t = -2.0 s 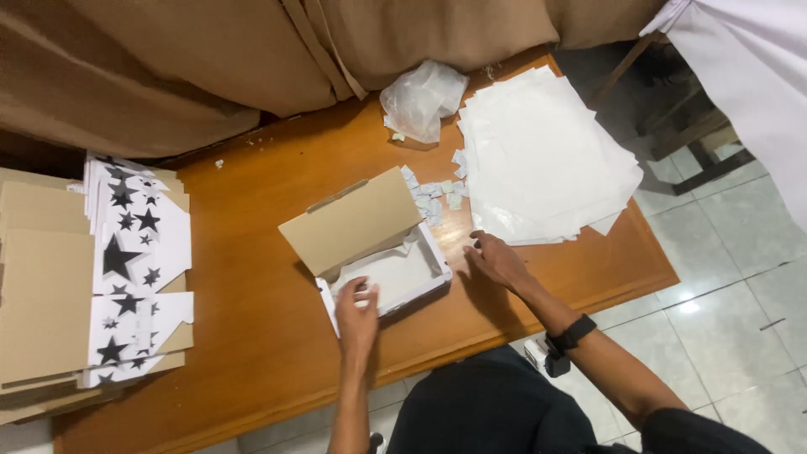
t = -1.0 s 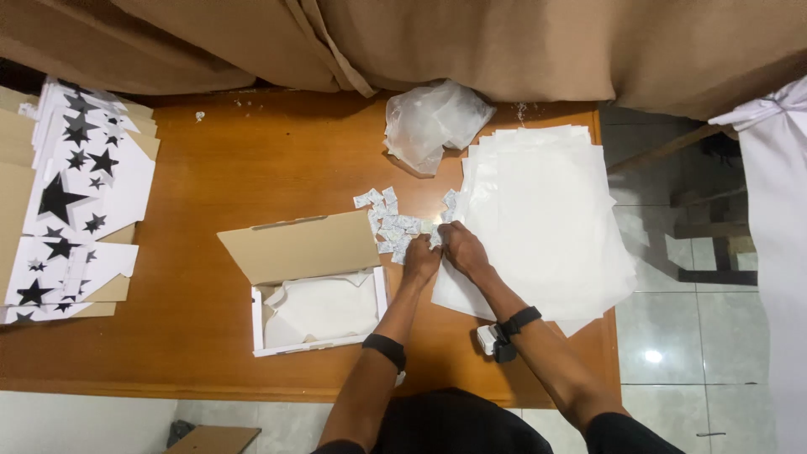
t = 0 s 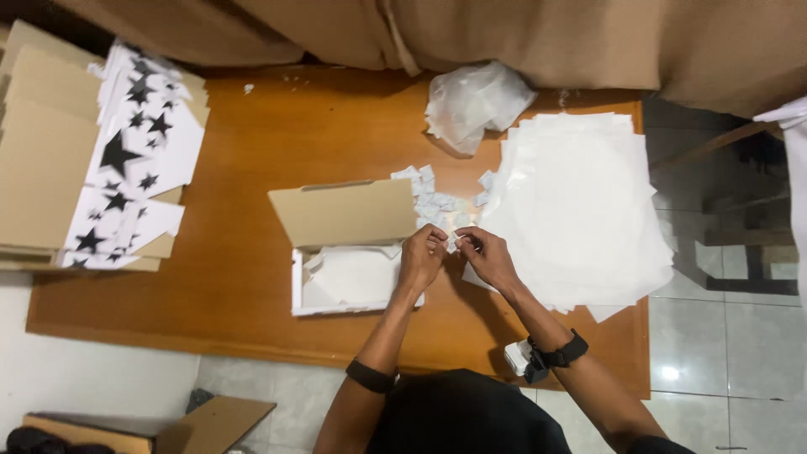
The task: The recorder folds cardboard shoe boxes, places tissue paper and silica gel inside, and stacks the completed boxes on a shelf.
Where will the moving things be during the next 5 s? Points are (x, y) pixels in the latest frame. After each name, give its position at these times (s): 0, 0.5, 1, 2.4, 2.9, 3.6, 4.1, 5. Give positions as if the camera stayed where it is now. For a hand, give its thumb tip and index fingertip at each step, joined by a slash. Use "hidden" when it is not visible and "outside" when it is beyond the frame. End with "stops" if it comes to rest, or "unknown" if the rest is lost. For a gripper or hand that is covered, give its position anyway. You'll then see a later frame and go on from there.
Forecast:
star-patterned shoe box: (353, 256) (353, 256) (353, 256) (364, 294) (372, 287) (369, 290) stops
small white silica gel packet: (451, 241) (362, 286) (383, 283) hidden hidden hidden hidden hidden
left hand: (445, 244)/(442, 238) (355, 287)/(352, 283) (337, 292)/(333, 283) (333, 325)/(324, 307) (353, 324)/(355, 313) (356, 325)/(358, 314) (354, 326)/(359, 317) (349, 331)/(354, 322)
right hand: (459, 242)/(457, 235) (368, 282)/(369, 277) (379, 284)/(385, 273) (412, 301)/(421, 290) (386, 321)/(386, 303) (388, 325)/(381, 317) (386, 331)/(378, 320) (391, 338)/(374, 323)

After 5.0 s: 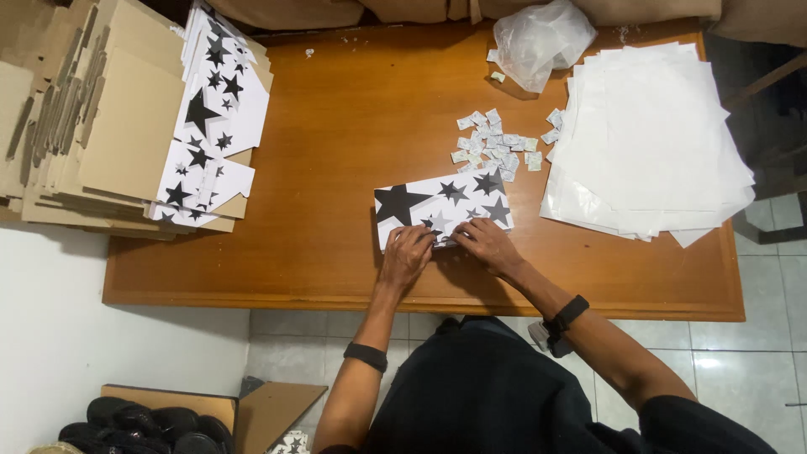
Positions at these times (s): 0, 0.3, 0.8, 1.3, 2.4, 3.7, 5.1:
star-patterned shoe box: (443, 208) (443, 206) (441, 202) (442, 202) (439, 205) (433, 203) (418, 238)
left hand: (429, 246)/(434, 236) (430, 244)/(433, 237) (426, 241)/(432, 229) (428, 245)/(434, 231) (433, 245)/(434, 237) (442, 243)/(437, 234) (449, 283)/(424, 283)
right hand: (469, 250)/(452, 236) (466, 250)/(454, 234) (459, 251)/(449, 236) (469, 251)/(450, 237) (452, 253)/(445, 238) (462, 227)/(455, 214) (471, 228)/(455, 204)

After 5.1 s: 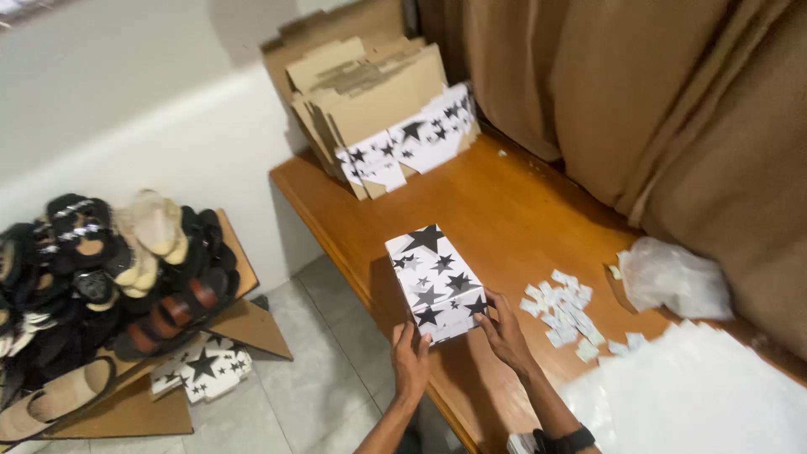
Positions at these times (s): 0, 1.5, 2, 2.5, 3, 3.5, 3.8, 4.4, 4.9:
star-patterned shoe box: (435, 281) outside outside outside outside outside outside hidden hidden
left hand: (427, 333)/(413, 317) outside outside outside outside outside outside (284, 134)/(268, 108) (319, 167)/(304, 150)
right hand: (475, 315)/(480, 291) outside outside outside outside outside outside (324, 82)/(344, 56) (355, 165)/(369, 149)

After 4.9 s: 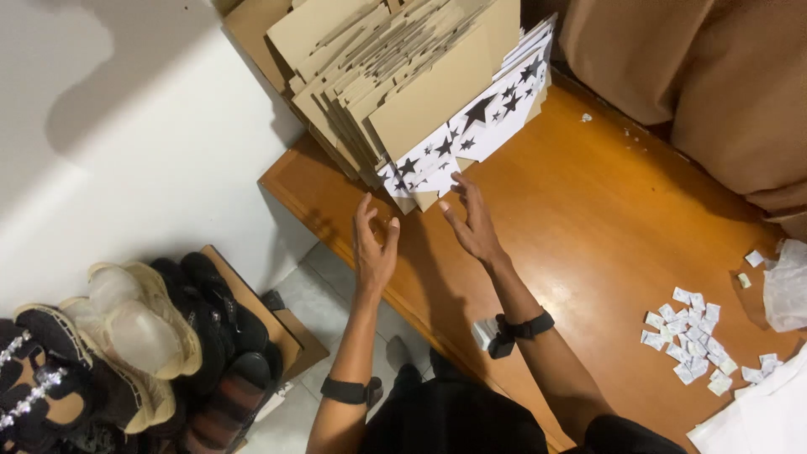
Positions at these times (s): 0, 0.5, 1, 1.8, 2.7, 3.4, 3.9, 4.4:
star-patterned shoe box: (460, 101) (449, 99) (440, 105) (594, 242) outside outside outside (774, 432)
left hand: (398, 220)/(368, 193) (403, 213)/(392, 197) (396, 231)/(392, 220) (522, 283)/(525, 262) (703, 346)/(697, 334) (702, 374)/(720, 344) (619, 336)/(641, 287) (603, 371)/(624, 313)
right hand: (443, 205)/(454, 175) (416, 193)/(409, 164) (408, 193)/(406, 174) (596, 209)/(608, 186) outside outside (766, 396)/(771, 379) (679, 361)/(709, 353)

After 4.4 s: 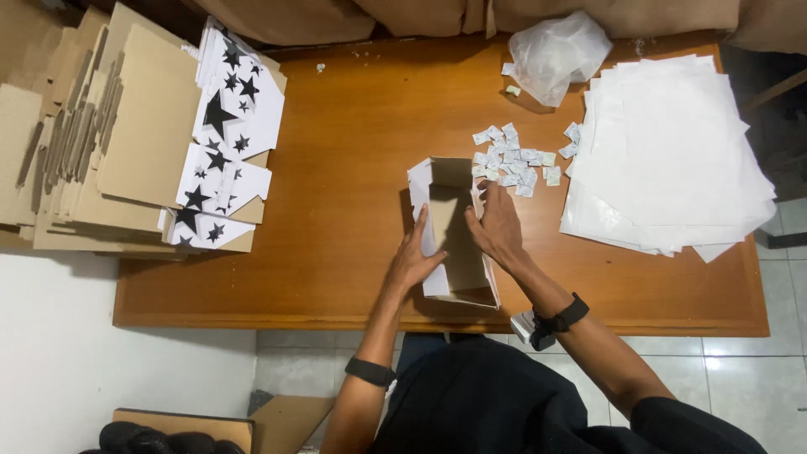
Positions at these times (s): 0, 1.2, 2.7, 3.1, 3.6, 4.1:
right hand: (468, 209)/(482, 186) (440, 205)/(467, 170) (473, 264)/(482, 256) (468, 263)/(486, 260) (459, 263)/(480, 250) (457, 265)/(480, 247)

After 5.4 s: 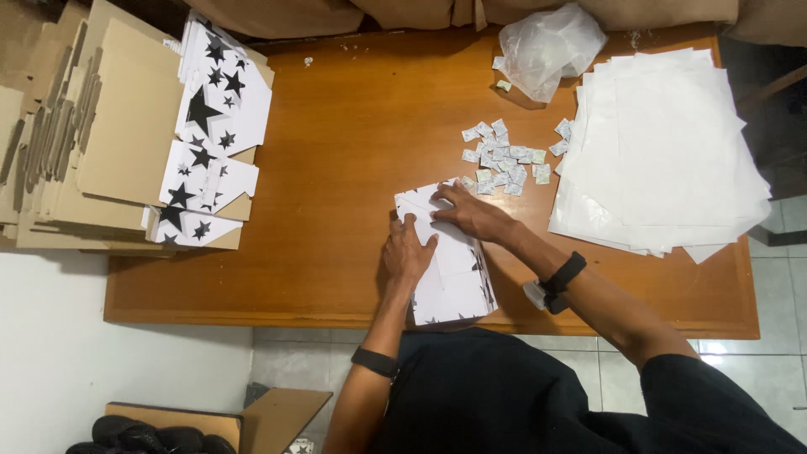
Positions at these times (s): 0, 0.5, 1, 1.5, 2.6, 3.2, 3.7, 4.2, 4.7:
star-patterned shoe box: (445, 255) (455, 252) (472, 249) (482, 215) (459, 217) (462, 213) stops
left hand: (433, 238)/(411, 218) (456, 240)/(419, 182) (462, 241)/(442, 173) (430, 220)/(402, 176) (412, 267)/(392, 236) (412, 262)/(406, 237) (500, 257)/(486, 217) (640, 231)/(633, 199) (669, 178)/(652, 155)
right hand: (447, 218)/(430, 216) (491, 233)/(503, 219) (515, 264)/(504, 288) (536, 259)/(556, 231) (506, 268)/(543, 229) (514, 260)/(538, 233) (615, 269)/(658, 244) (741, 262)/(773, 247) (770, 195)/(793, 184)

